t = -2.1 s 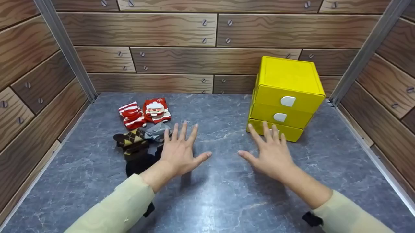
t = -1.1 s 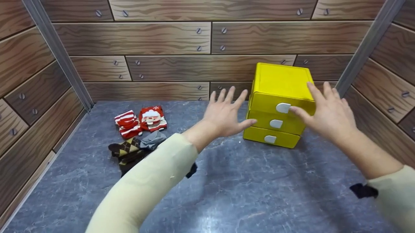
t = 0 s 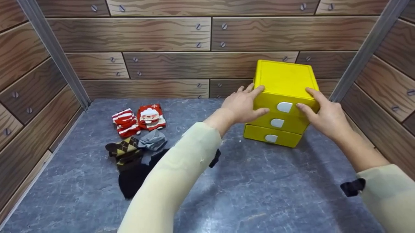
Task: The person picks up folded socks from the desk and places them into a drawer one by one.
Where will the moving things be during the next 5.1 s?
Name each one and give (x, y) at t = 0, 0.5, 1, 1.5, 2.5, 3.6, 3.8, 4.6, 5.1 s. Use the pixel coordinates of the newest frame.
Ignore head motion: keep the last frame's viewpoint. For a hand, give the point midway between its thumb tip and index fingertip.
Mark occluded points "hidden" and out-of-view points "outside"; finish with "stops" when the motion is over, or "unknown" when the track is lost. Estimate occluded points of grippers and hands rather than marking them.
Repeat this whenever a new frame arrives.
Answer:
yellow drawer cabinet: (283, 95) (272, 95) (253, 94) (238, 94) (217, 94) (221, 92) stops
yellow drawer with white handle: (285, 106) (274, 106) (255, 105) (240, 105) (220, 105) stops
left hand: (271, 101) (259, 101) (241, 102) (227, 102) (207, 103) (208, 104) (208, 103) (219, 98) (229, 110)
right hand: (305, 100) (294, 99) (275, 98) (260, 97) (240, 97) (244, 84) stops

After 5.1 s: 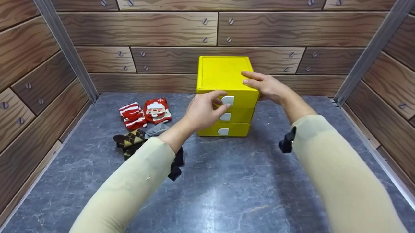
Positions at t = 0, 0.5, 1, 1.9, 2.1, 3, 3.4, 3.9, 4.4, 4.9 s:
yellow drawer with white handle: (228, 100) (228, 99) (230, 102) (231, 115) (233, 117) (233, 120) stops
left hand: (234, 104) (236, 105) (236, 107) (238, 131) (240, 134) (240, 141) (240, 141) (230, 143) (185, 117) (147, 113)

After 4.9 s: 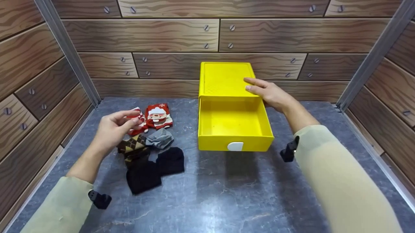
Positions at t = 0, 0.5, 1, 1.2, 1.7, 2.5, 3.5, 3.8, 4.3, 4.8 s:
folded black sock: (144, 178) (144, 178) (144, 178) (145, 178) (144, 176) (139, 170) (138, 150) (144, 146) (168, 124) (215, 104)
left hand: (148, 119) (152, 151) (152, 165) (151, 167) (152, 170) (147, 163) (141, 148) (149, 145) (170, 127) (216, 107)

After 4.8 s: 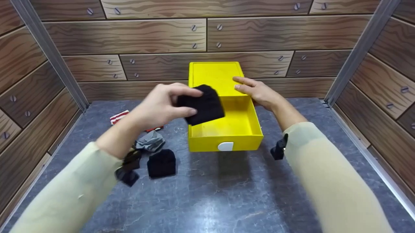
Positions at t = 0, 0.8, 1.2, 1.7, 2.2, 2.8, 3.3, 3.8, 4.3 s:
folded black sock: (202, 105) (234, 120) (237, 125) (236, 127) stops
left hand: (205, 108) (240, 121) (245, 127) (244, 131) (244, 130) (232, 112) (200, 102) (165, 112) (157, 133)

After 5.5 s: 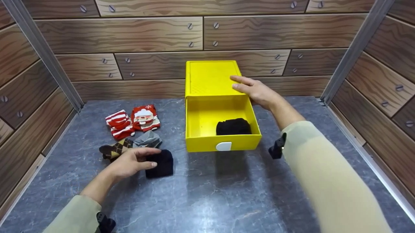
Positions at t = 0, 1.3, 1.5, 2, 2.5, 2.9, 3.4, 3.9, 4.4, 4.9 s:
folded black sock: (160, 164) (160, 164) (160, 165) (161, 163) (159, 145) (159, 120) (186, 106) (205, 110) (204, 117) (204, 123)
left hand: (166, 159) (171, 163) (171, 163) (171, 161) (168, 144) (167, 121) (193, 108) (214, 111) (213, 117) (213, 124)

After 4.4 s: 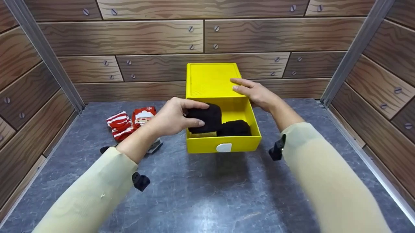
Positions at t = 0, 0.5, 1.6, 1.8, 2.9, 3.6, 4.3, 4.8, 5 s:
yellow drawer with white handle: (223, 128) (223, 128) (223, 128) (223, 128) (223, 128) (223, 128) (223, 128) (223, 122) (222, 119)
folded black sock: (204, 118) (204, 124) stops
left hand: (214, 119) (214, 125) (214, 130) (214, 128) (230, 131) (234, 162) (231, 152) (230, 138) (228, 132)

